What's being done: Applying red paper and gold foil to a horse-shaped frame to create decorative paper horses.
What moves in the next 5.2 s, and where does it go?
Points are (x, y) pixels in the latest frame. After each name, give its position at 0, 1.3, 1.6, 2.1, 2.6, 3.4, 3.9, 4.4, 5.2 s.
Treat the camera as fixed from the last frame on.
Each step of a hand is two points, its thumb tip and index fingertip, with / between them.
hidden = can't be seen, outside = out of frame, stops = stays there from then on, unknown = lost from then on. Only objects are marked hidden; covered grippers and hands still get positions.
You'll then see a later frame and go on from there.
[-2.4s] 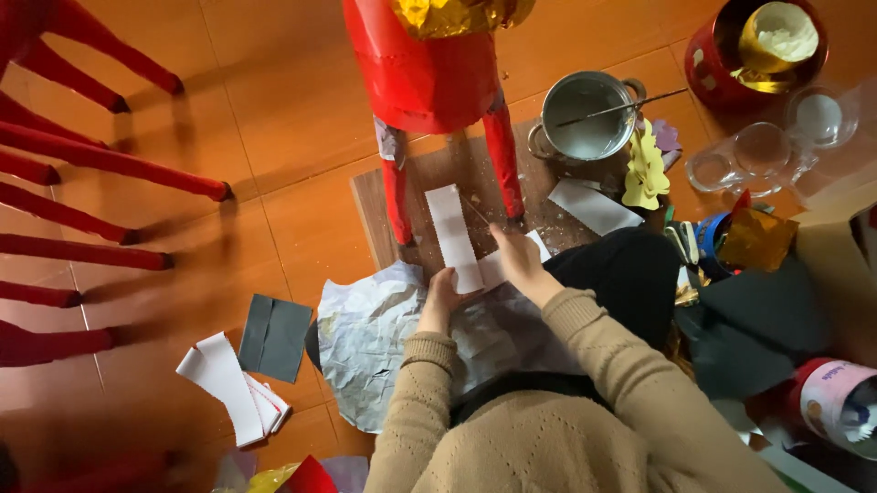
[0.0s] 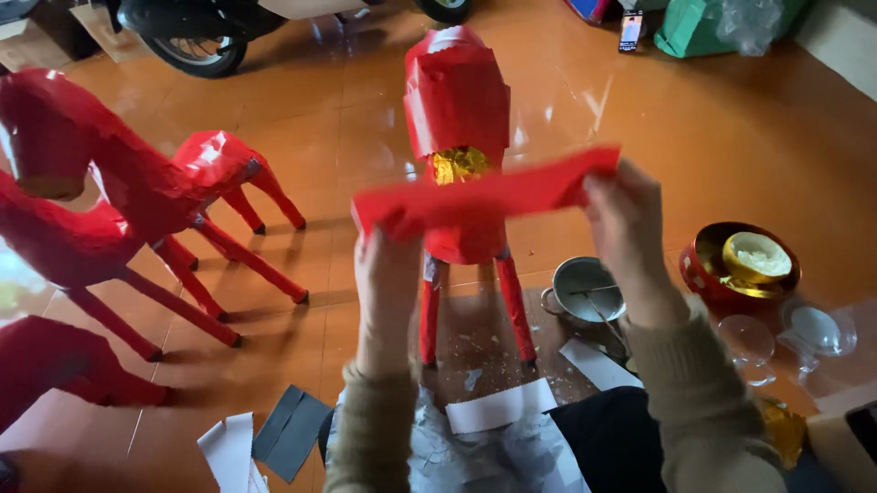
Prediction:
red paper horse with gold muzzle: (463, 219) (448, 209) (449, 210) (452, 211) (450, 213) (450, 215) (447, 212) (449, 212) (448, 200)
red paper strip with white back: (486, 196) (500, 149) (497, 149) (497, 151) hidden hidden hidden hidden hidden
left hand: (383, 221)/(396, 213) (392, 150)/(378, 142) (394, 149)/(378, 135) (409, 150)/(394, 143) (419, 160)/(409, 142) (427, 164)/(425, 154) (433, 172)/(433, 166) (381, 144)/(403, 143) (397, 115)/(428, 129)
right hand: (580, 179)/(573, 175) (493, 159)/(485, 163) (492, 158)/(481, 163) (492, 156)/(480, 160) (487, 157)/(480, 162) (467, 151)/(461, 149) (463, 160)/(458, 145) (521, 153)/(520, 127) (497, 149)/(501, 119)

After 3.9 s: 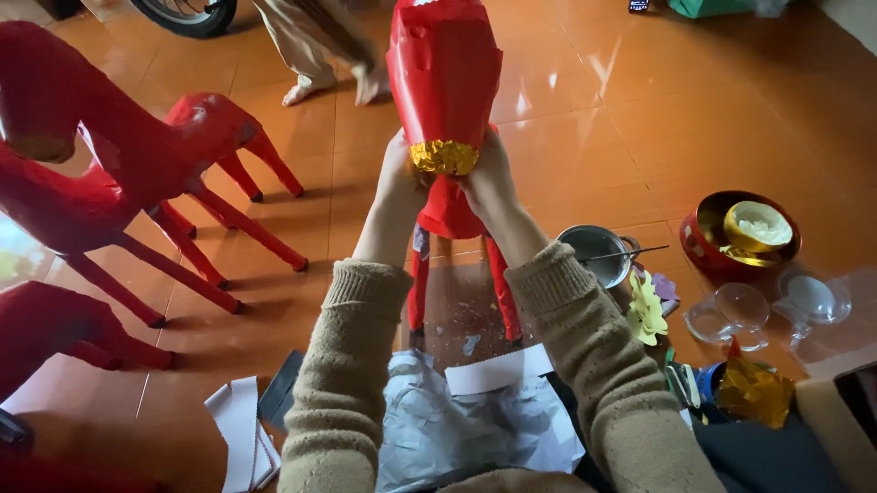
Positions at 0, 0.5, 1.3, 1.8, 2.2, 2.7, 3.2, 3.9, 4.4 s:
red paper horse with gold muzzle: (448, 175) (451, 173) (450, 161) (460, 157) (452, 168) (445, 161) (443, 167) (452, 161) (449, 169)
left hand: (433, 133)/(433, 127) (380, 100)/(402, 100) (397, 68)/(429, 85) (389, 81)/(430, 79) (381, 91)/(433, 98) (405, 103)/(395, 92) (406, 147)/(399, 128) (442, 114)/(369, 85) (361, 126)/(365, 103)
right hand: (465, 119)/(460, 103) (525, 109)/(524, 83) (500, 108)/(504, 76) (504, 94)/(506, 71) (497, 95)/(489, 75) (458, 120)/(487, 88) (497, 124)/(489, 96) (507, 73)/(518, 37) (534, 86)/(520, 68)

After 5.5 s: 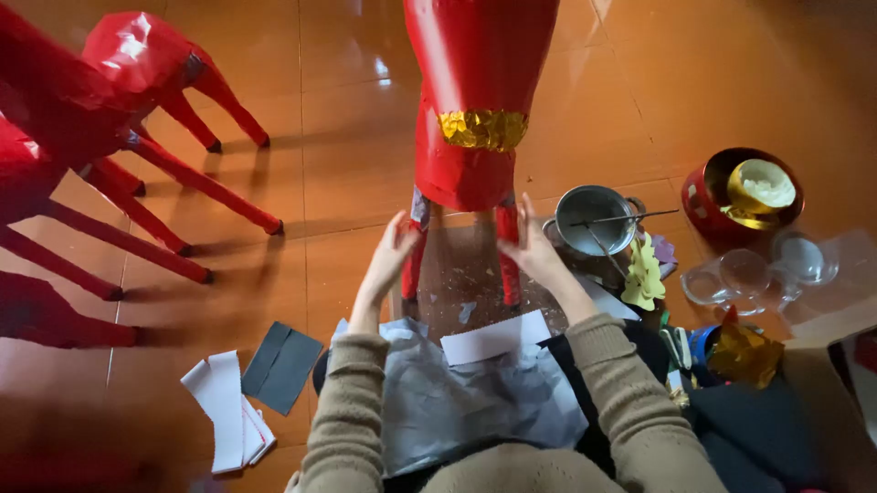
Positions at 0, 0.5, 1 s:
left hand: (412, 231)/(404, 205) (429, 261)/(420, 231) (410, 302)/(388, 282)
right hand: (501, 242)/(527, 194) (503, 243)/(508, 213) (531, 289)/(537, 255)

